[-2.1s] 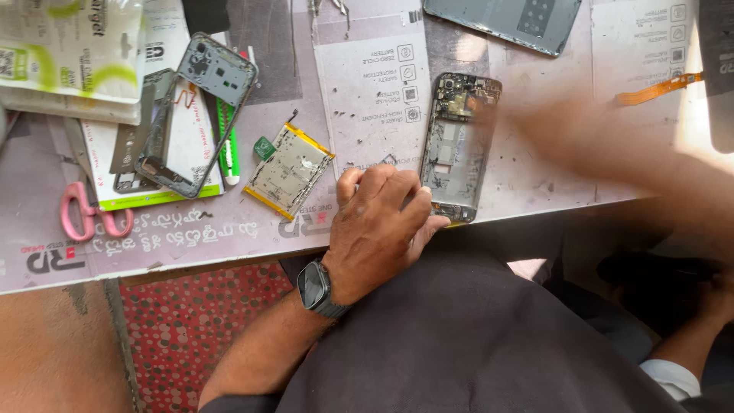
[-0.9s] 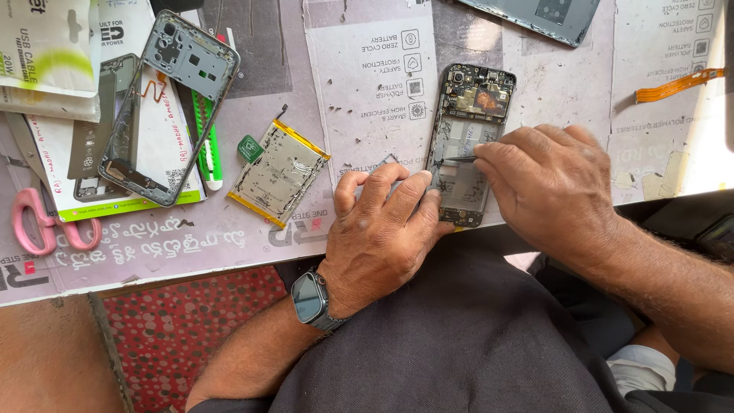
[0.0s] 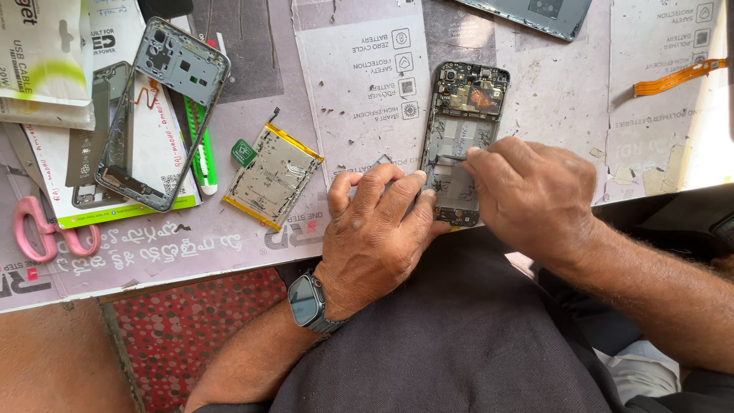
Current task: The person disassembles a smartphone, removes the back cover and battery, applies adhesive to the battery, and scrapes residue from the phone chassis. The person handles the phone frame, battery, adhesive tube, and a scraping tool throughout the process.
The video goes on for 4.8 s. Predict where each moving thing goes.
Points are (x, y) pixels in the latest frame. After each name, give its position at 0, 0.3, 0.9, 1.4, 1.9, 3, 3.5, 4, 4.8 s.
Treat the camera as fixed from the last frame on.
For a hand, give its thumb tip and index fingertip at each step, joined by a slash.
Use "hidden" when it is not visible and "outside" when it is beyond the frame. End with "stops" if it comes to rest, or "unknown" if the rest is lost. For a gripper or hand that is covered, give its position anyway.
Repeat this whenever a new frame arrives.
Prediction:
metal tweezers: (454, 158) (449, 176) (446, 165) (453, 131) (451, 163) (445, 165) (458, 170) (422, 177) (503, 172)
right hand: (472, 161)/(474, 162) (469, 175)/(466, 176) (463, 167)/(464, 167) (462, 141)/(472, 149) (465, 157)/(472, 163) (457, 169)/(469, 173) (451, 167)/(455, 150) (442, 171)/(437, 155) (494, 150)/(514, 150)

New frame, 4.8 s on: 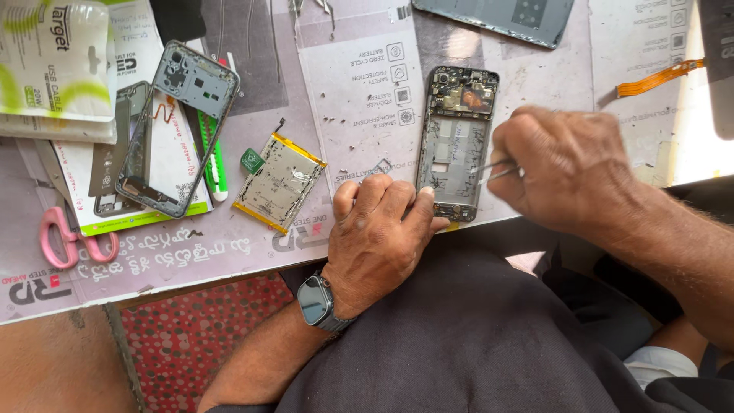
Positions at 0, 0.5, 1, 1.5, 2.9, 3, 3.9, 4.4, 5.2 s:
metal tweezers: (495, 170) (479, 167) (464, 165) (447, 162) (445, 162) (446, 161) (460, 143) (433, 153) (480, 141)
right hand: (486, 151)/(504, 149) (669, 274)/(712, 263) (482, 172)/(475, 154) (485, 176)/(468, 154) (477, 165)/(471, 157) (476, 175)/(469, 162) (473, 150)/(484, 150) (438, 151)/(448, 138) (510, 160)/(509, 147)

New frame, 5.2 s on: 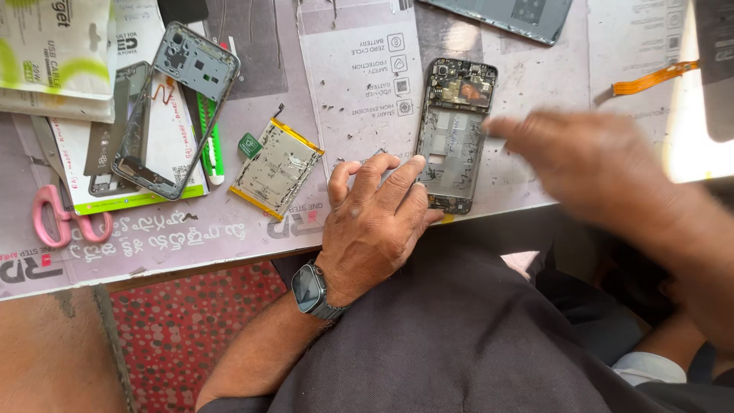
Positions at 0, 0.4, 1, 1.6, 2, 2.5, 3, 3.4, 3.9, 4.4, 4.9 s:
metal tweezers: (477, 130) (453, 179) (459, 182) (455, 187) (446, 172) (449, 182) (449, 174) (445, 176) (450, 151) (453, 139) (442, 144)
left hand: (437, 216)/(422, 193) (437, 215)/(419, 193) (439, 215)/(422, 196) (440, 212)/(424, 191) (441, 214)/(417, 204) (442, 214)/(417, 209) (439, 215)/(416, 209) (437, 216)/(416, 208) (435, 216)/(411, 208) (433, 217)/(412, 209) (432, 219)/(416, 201)
right hand: (507, 149)/(506, 136) (484, 190)/(477, 180) (483, 186)/(479, 188) (477, 185)/(476, 191) (470, 177)/(468, 180) (465, 177)/(470, 179) (465, 165)/(468, 166) (467, 162)/(468, 166) (462, 162)/(466, 164) (471, 135)/(475, 138) (466, 134)/(473, 135)

